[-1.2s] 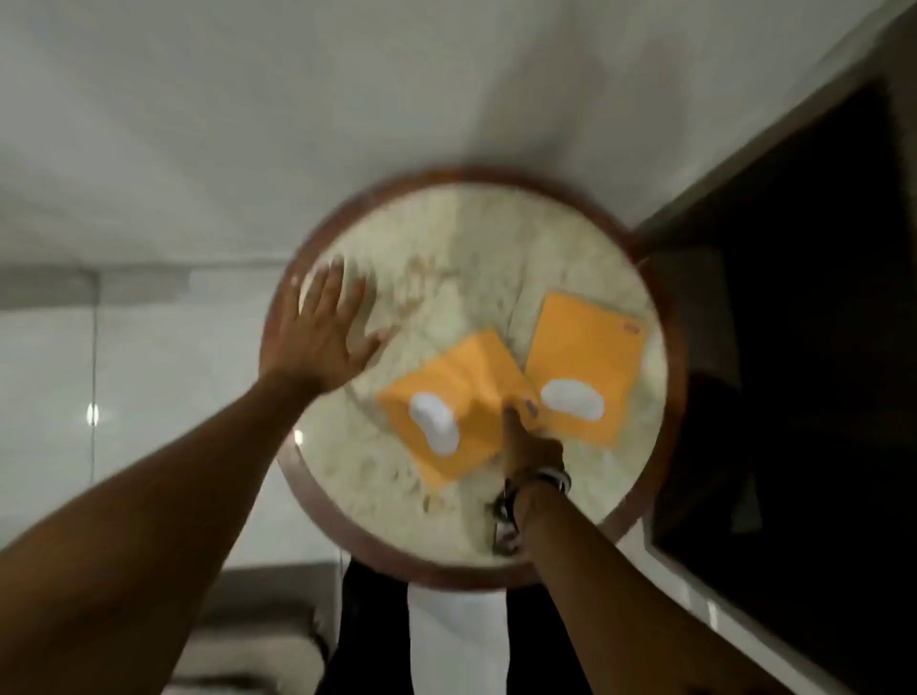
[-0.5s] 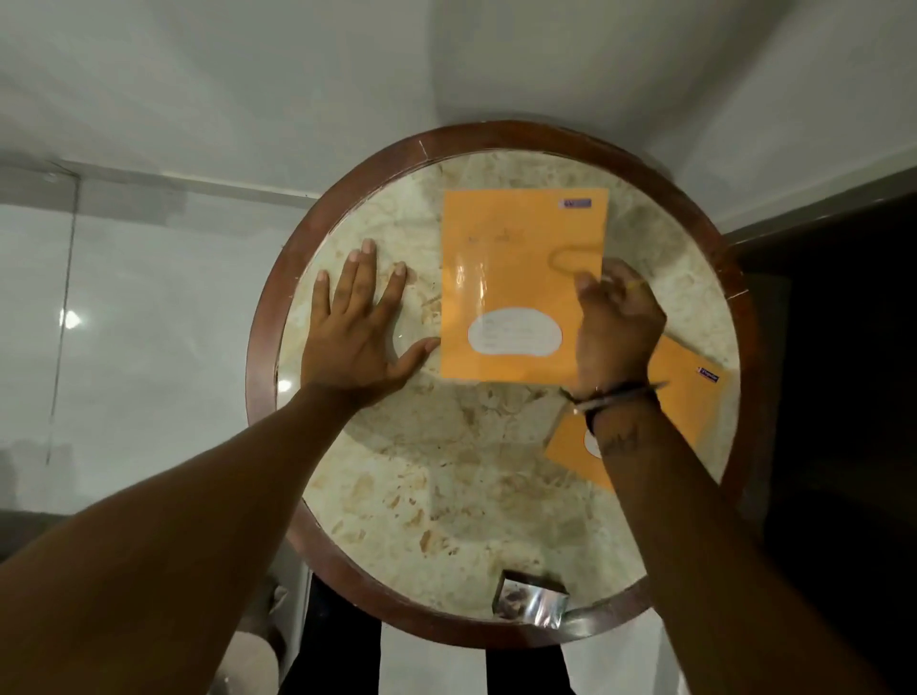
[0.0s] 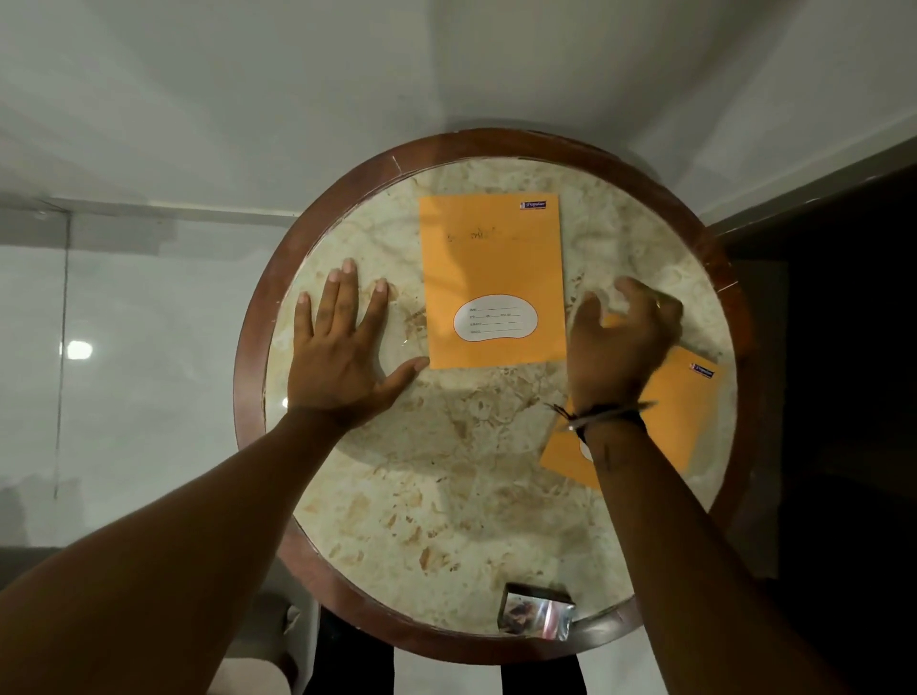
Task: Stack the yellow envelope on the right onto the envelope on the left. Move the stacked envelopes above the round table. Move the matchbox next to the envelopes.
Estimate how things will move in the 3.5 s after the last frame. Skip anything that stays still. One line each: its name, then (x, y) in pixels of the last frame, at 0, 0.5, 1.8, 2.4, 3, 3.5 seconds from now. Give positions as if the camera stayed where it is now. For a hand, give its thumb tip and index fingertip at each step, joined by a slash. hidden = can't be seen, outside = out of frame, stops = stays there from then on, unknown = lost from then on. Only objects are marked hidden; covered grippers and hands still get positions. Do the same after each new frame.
yellow envelope with white label: (494, 281) (494, 281) hidden (540, 337) hidden hidden
yellow envelope with white label: (639, 406) (620, 414) (497, 277) (539, 377) (618, 274) (626, 277)
left hand: (419, 352)/(373, 279) (421, 353)/(374, 279) (442, 263)/(414, 274) (480, 384)/(459, 363) (588, 261)/(545, 285) (449, 388)/(383, 310)
right hand: (595, 303)/(625, 291) (628, 411)/(674, 425) (526, 241)/(557, 260) (553, 390)/(590, 361) (651, 280)/(664, 293) (535, 654)/(548, 564)

